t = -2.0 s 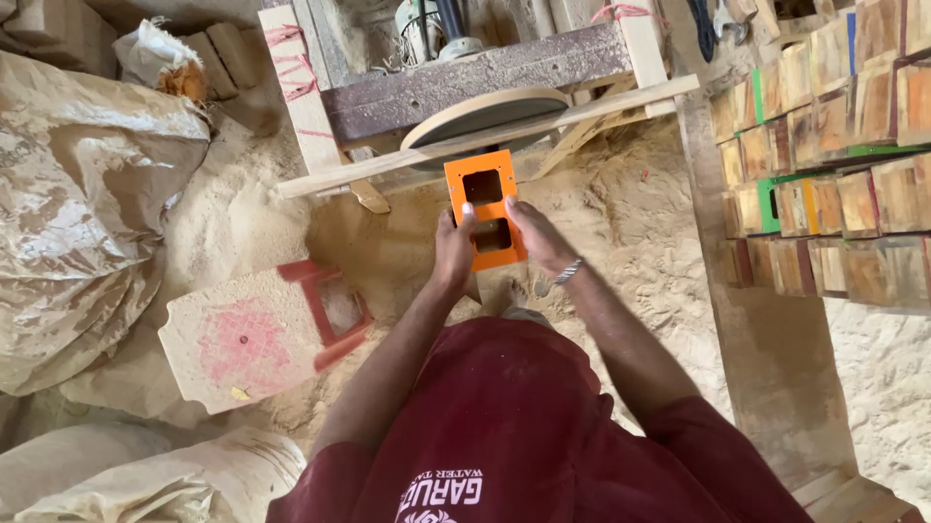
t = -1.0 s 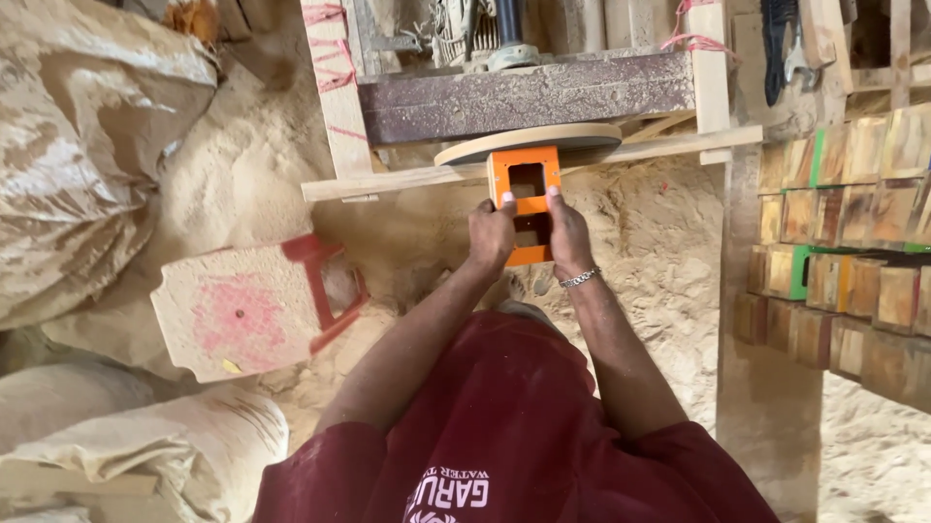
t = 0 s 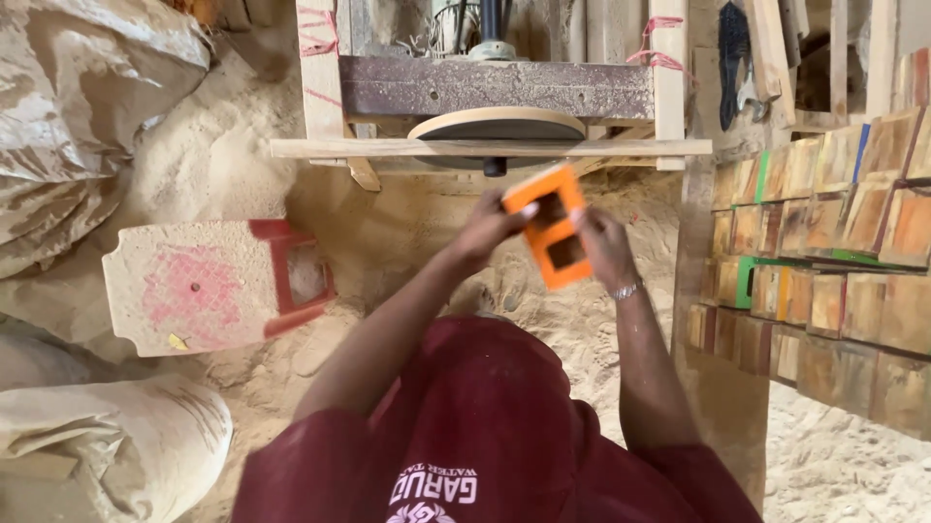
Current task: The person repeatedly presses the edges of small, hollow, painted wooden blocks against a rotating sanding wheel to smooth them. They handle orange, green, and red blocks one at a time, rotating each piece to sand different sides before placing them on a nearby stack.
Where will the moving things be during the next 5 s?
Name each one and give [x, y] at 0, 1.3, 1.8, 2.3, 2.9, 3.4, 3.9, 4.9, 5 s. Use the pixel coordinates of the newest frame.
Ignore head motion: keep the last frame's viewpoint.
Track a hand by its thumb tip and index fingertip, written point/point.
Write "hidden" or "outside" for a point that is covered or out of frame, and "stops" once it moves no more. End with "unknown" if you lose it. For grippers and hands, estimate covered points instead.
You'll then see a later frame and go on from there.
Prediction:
orange-faced hollow wooden block: [554, 227] [495, 182] [571, 180] [611, 187] [520, 222] [507, 202] [494, 191] [575, 279] [578, 282]
left hand: [534, 207]/[531, 198] [454, 185]/[466, 195] [535, 185]/[535, 202] [573, 204]/[570, 195] [506, 214]/[510, 210] [497, 185]/[495, 208] [499, 196]/[496, 203] [611, 290]/[602, 295] [612, 295]/[605, 300]
right hand: [576, 210]/[567, 214] [546, 175]/[522, 198] [629, 174]/[596, 187] [662, 190]/[644, 191] [549, 216]/[546, 216] [533, 190]/[523, 220] [545, 187]/[517, 195] [628, 299]/[603, 280] [627, 305]/[609, 282]

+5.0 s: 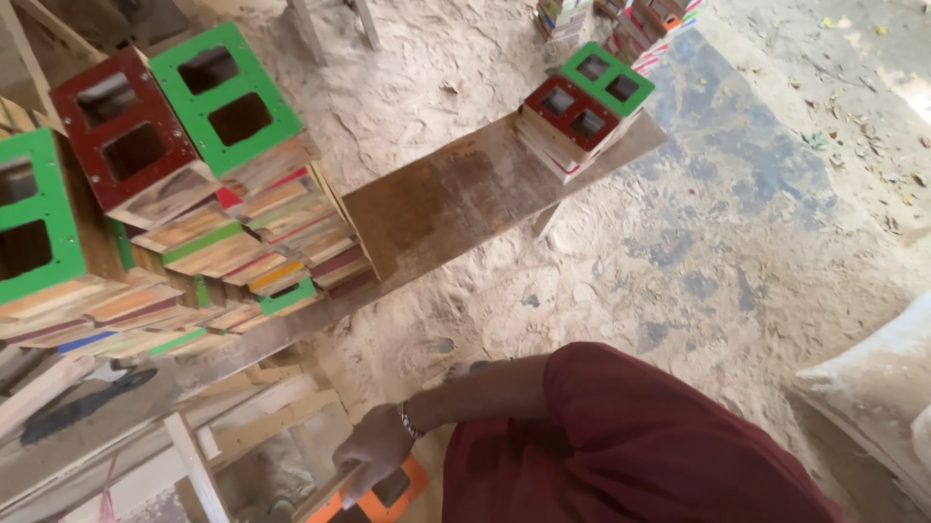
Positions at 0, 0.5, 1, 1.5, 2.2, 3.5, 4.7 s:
orange-faced hollow wooden block: [372, 494] [385, 505] [363, 505] outside outside outside outside
left hand: [372, 401]/[382, 389] [371, 368]/[382, 352] outside outside outside outside outside
right hand: [354, 505]/[354, 475] [372, 512]/[366, 479] [347, 454]/[353, 451] outside outside/[363, 522] outside/[386, 514] outside/[388, 507]

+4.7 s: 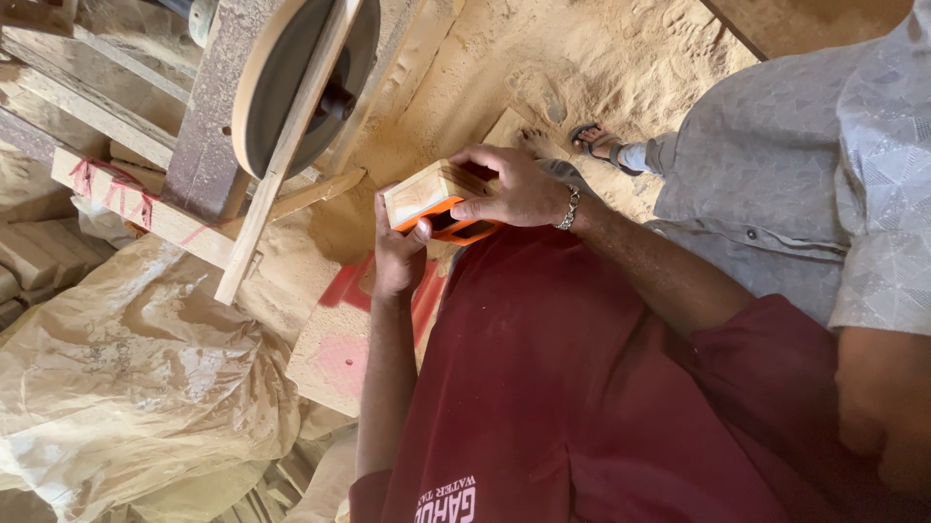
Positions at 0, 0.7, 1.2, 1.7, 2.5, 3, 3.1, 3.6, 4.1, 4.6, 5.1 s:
orange-faced hollow wooden block: [441, 206] [447, 209] [446, 214] [394, 194] [343, 153] [330, 172] [328, 173] [338, 173] [357, 200] [347, 140] [327, 121]
left hand: [426, 219]/[407, 187] [430, 221]/[412, 187] [425, 221]/[410, 186] [387, 217]/[392, 203] [342, 203]/[357, 173] [304, 207]/[321, 183] [296, 204]/[319, 181] [328, 220]/[342, 195] [332, 229]/[339, 211] [320, 188]/[336, 167] [300, 173]/[308, 129]
right hand: [456, 218]/[450, 171] [457, 218]/[454, 173] [451, 220]/[450, 171] [388, 158]/[397, 146] [319, 100]/[360, 84] [331, 115]/[375, 129] [331, 116]/[374, 136] [323, 112]/[367, 99] [376, 162]/[385, 157] [343, 94]/[362, 111] [310, 75]/[361, 96]

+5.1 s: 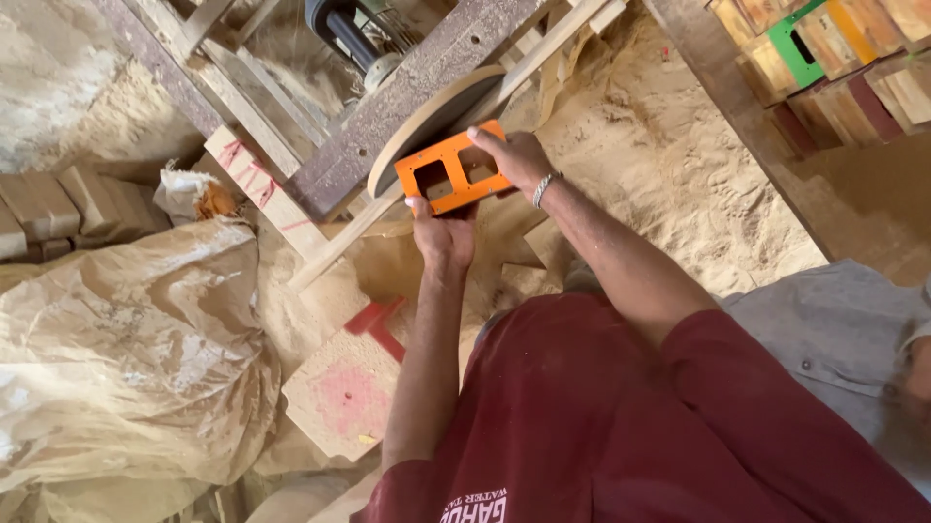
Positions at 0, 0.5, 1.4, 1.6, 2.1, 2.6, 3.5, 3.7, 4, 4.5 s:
orange-faced hollow wooden block: [455, 170] [452, 168] [476, 270] [474, 265] [453, 203] [439, 216] [467, 197] [467, 218] [481, 237] [435, 226]
left hand: [406, 199]/[429, 169] [408, 202]/[425, 171] [447, 270]/[442, 239] [453, 263]/[445, 239] [439, 240]/[454, 218] [406, 237]/[427, 225] [447, 229]/[442, 213] [470, 269]/[439, 261] [464, 282]/[462, 286] [433, 260]/[443, 246]
right hand: [470, 132]/[496, 164] [460, 129]/[491, 151] [477, 270]/[480, 224] [480, 236]/[482, 208] [445, 151]/[478, 149] [453, 169]/[484, 174] [492, 164]/[486, 181] [540, 188]/[503, 191] [566, 227]/[515, 220] [478, 199]/[454, 204]

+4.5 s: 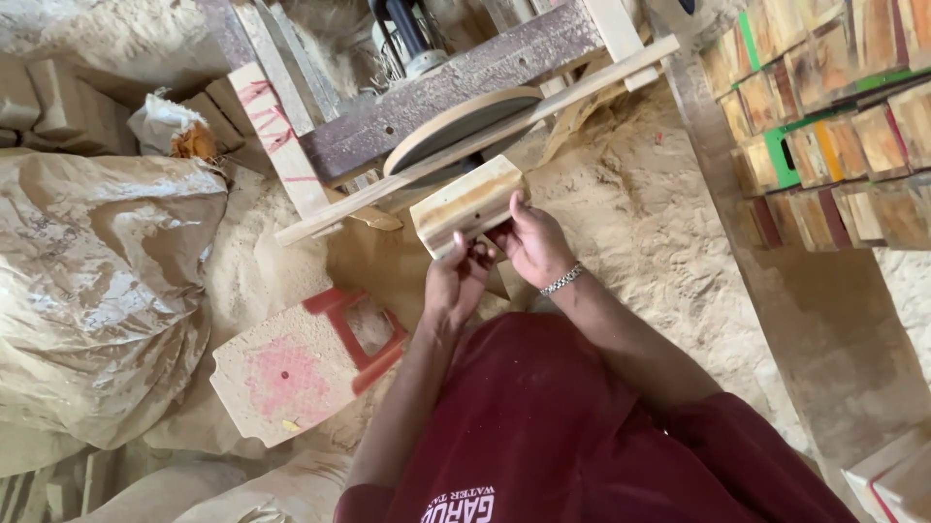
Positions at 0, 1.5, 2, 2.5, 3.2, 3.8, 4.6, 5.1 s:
orange-faced hollow wooden block: [470, 208] [491, 133] [566, 135] [697, 300] [815, 455] outside outside hidden
left hand: [458, 239]/[470, 229] [487, 149]/[498, 148] [569, 189]/[568, 165] [635, 284]/[639, 262] [681, 379]/[679, 377] [512, 284]/[505, 287] [511, 314]/[501, 309] [470, 354]/[460, 353]
right hand: [521, 192]/[493, 194] [536, 117]/[520, 137] [632, 122]/[599, 114] [740, 288]/[712, 269] [758, 462]/[767, 447] unknown

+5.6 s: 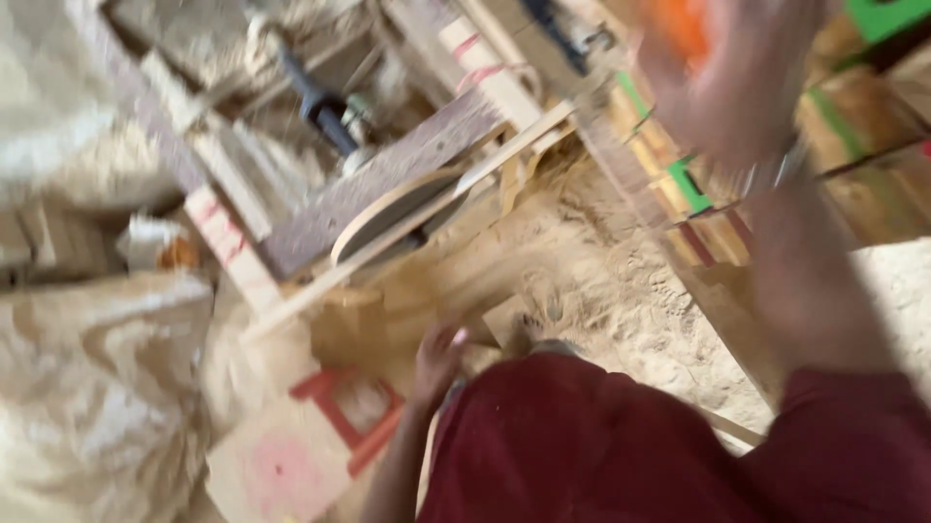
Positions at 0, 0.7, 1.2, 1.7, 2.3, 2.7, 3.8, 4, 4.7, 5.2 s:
orange-faced hollow wooden block: [678, 26] [453, 319] [395, 270] [398, 267] [472, 214] [515, 210] [412, 279] [407, 279] [472, 247] [495, 260]
left hand: [463, 338]/[459, 335] [422, 359]/[407, 323] [357, 301]/[374, 298] [362, 289]/[381, 290] [434, 235]/[446, 248] [477, 258]/[460, 245] [380, 288]/[401, 288] [379, 284]/[397, 289] [437, 254]/[437, 264] [446, 271]/[450, 270]
right hand: [604, 88]/[662, 80] [480, 314]/[482, 281] [421, 251]/[422, 261] [424, 239]/[432, 262] [490, 188]/[484, 198] [542, 191]/[520, 190] [411, 262]/[408, 278] [407, 258]/[407, 278] [463, 226]/[465, 242] [475, 247]/[480, 252]

